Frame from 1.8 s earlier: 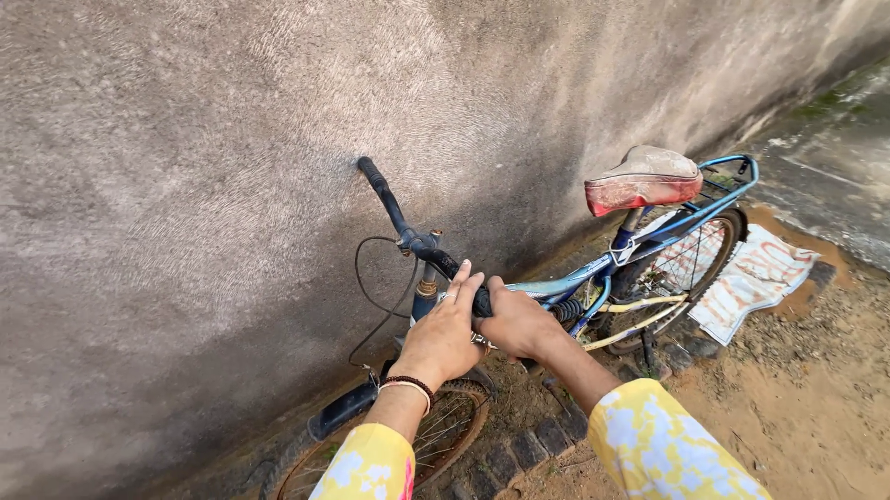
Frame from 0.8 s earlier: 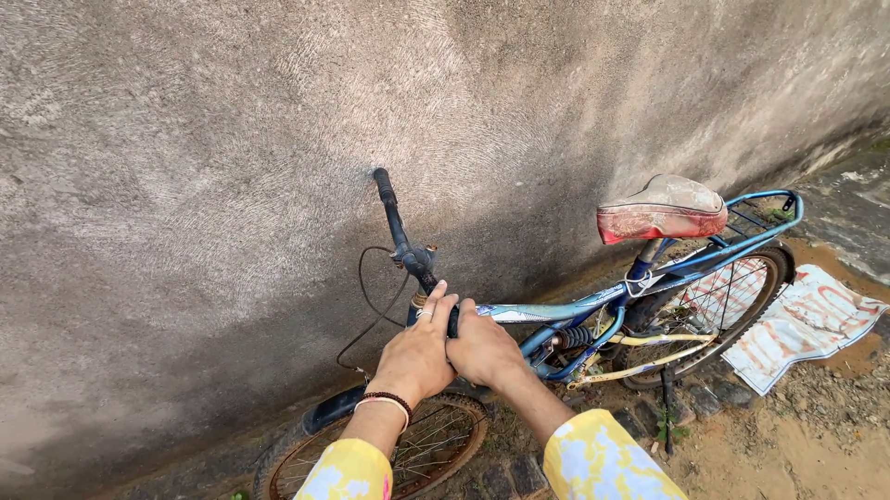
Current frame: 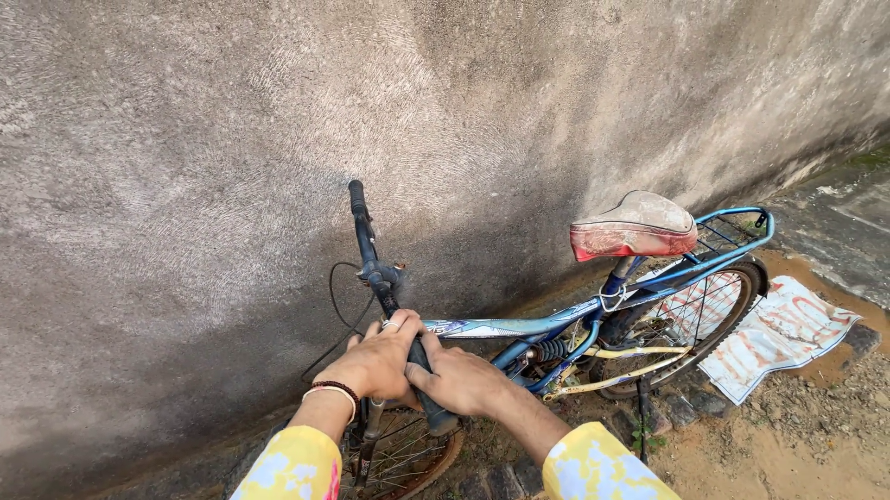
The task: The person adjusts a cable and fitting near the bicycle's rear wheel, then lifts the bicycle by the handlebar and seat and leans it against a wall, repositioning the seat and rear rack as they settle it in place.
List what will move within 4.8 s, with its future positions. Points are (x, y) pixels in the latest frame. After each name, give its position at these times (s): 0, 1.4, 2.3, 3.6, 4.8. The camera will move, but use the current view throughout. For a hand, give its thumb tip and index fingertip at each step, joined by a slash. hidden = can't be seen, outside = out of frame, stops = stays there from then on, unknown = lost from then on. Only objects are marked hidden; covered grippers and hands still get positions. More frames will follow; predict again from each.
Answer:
left hand: (413, 412)/(423, 330) (406, 386)/(431, 355) (410, 397)/(413, 400) (474, 304)/(467, 287) (606, 255)/(597, 219)
right hand: (410, 369)/(433, 333) (589, 265)/(596, 255) (618, 249)/(611, 210) (631, 250)/(604, 214) (626, 256)/(611, 216)

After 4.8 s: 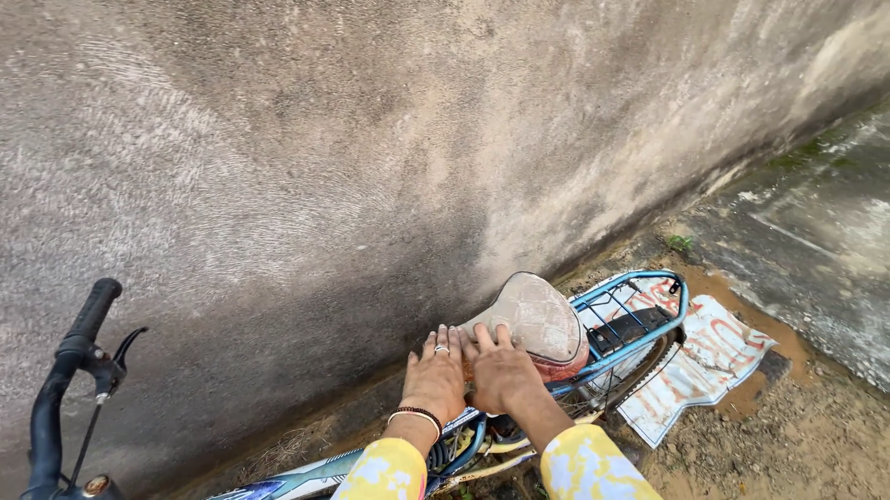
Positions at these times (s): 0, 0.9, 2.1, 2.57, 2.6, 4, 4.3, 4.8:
left hand: (458, 388)/(452, 328) (453, 388)/(452, 327) (477, 400)/(447, 320) (462, 359)/(442, 320) (467, 355)/(446, 317) (516, 307)/(479, 291) stops
right hand: (477, 401)/(465, 331) (540, 351)/(541, 311) (540, 353)/(530, 305) (540, 344)/(528, 304) (540, 343)/(528, 304) (563, 332)/(539, 303) (627, 314)/(614, 294) (657, 351)/(631, 326)

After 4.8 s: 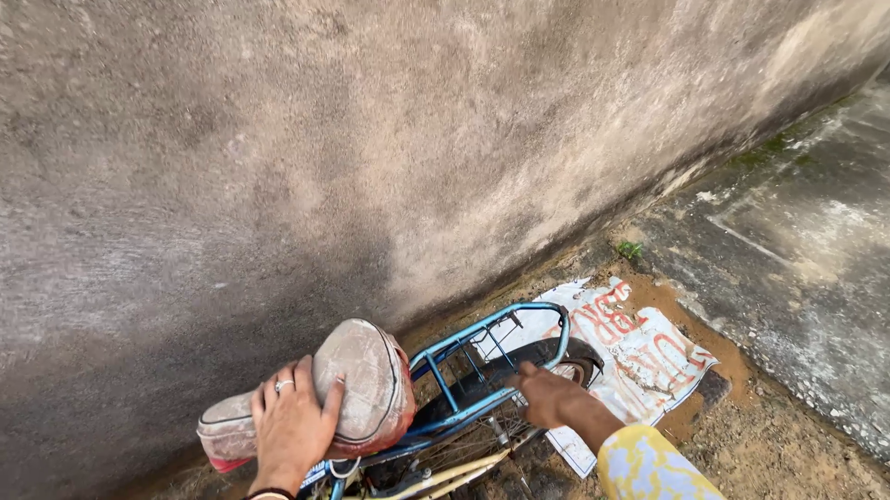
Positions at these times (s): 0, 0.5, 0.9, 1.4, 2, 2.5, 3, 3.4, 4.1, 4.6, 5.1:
blue bicycle with worn red-grey seat: (334, 468) (334, 468) (334, 468) (334, 468) (334, 468) (334, 468) (334, 468) (334, 468) outside outside outside
left hand: (339, 377)/(303, 355) (335, 382)/(298, 358) (322, 381)/(296, 364) (320, 379)/(291, 369) (320, 392)/(284, 376) outside outside outside outside outside outside
right hand: (525, 417)/(505, 380) (537, 362)/(543, 321) (552, 349)/(562, 300) (546, 348)/(554, 302) (331, 379)/(320, 348) (339, 380)/(329, 359) (280, 381)/(289, 364) outside outside outside outside

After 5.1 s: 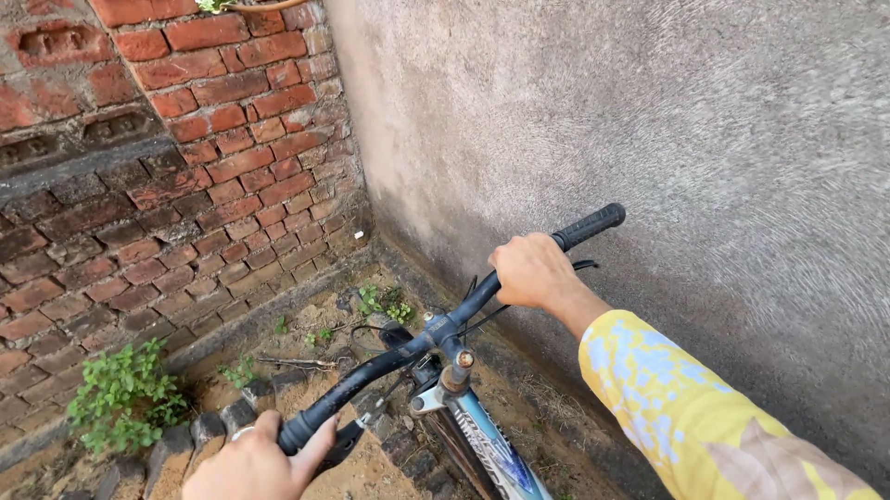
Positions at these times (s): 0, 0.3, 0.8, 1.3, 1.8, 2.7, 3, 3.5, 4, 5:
blue bicycle with worn red-grey seat: (501, 451) (491, 445) (482, 444) (477, 438) (481, 424) (486, 413) (491, 417) (497, 430) (497, 431) outside
left hand: (328, 427)/(275, 438) (320, 423)/(269, 424) (312, 410)/(262, 410) (302, 409)/(256, 412) (313, 379)/(265, 389) (337, 331)/(286, 348) (356, 337)/(304, 352) (376, 351)/(325, 363) (376, 354)/(329, 372) (383, 345)/(335, 367)
right hand: (509, 284)/(510, 278) (496, 285)/(499, 276) (489, 271)/(502, 270) (489, 271)/(500, 269) (493, 255)/(501, 252) (501, 234)/(507, 230) (517, 242)/(522, 236) (539, 267)/(543, 259) (544, 275)/(545, 265) (611, 407)/(607, 347)

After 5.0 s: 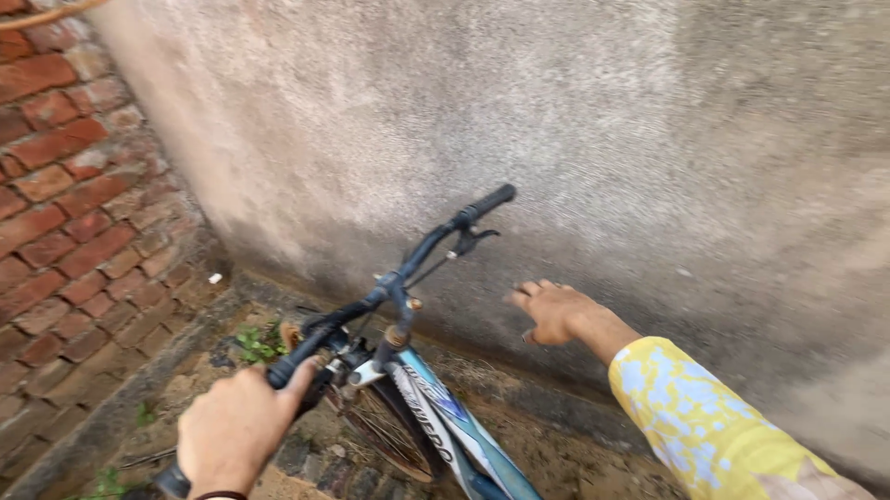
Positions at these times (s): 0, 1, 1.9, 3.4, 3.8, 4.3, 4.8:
blue bicycle with worn red-grey seat: (487, 456) outside outside outside outside outside outside
left hand: (311, 364)/(263, 408) (412, 427)/(351, 386) outside outside outside outside outside
right hand: (526, 341)/(508, 295) outside outside outside outside outside outside

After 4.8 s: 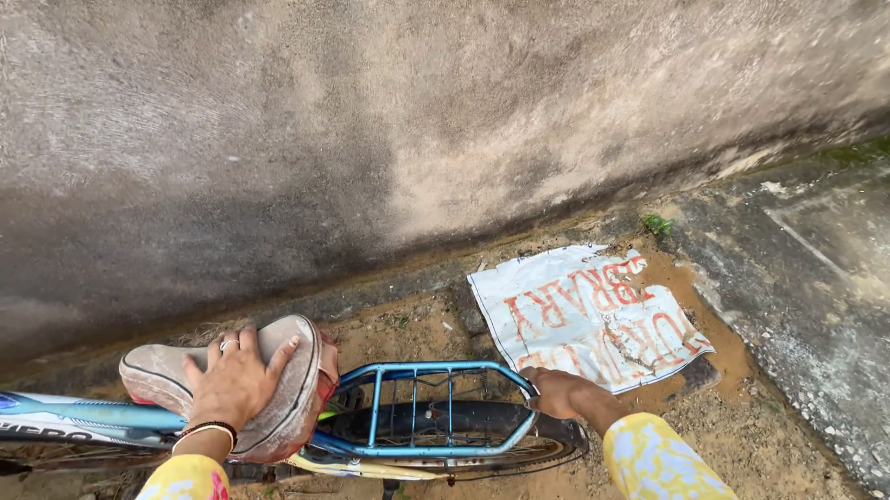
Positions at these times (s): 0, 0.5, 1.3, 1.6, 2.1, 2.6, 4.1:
blue bicycle with worn red-grey seat: (156, 419) (160, 414) (140, 424) (152, 424) (157, 411) (145, 415) (278, 365)
left hand: (293, 342)/(249, 328) (315, 335)/(265, 324) (338, 357)/(301, 313) (406, 384)/(382, 337) (474, 404)/(450, 366) (530, 408)/(520, 372) (511, 378)/(475, 373)
right hand: (531, 407)/(523, 376) (538, 398)/(528, 386) (535, 399)/(522, 389) (536, 399)/(524, 390) (532, 395)/(521, 372) (530, 393)/(522, 379) (519, 384)/(509, 395)

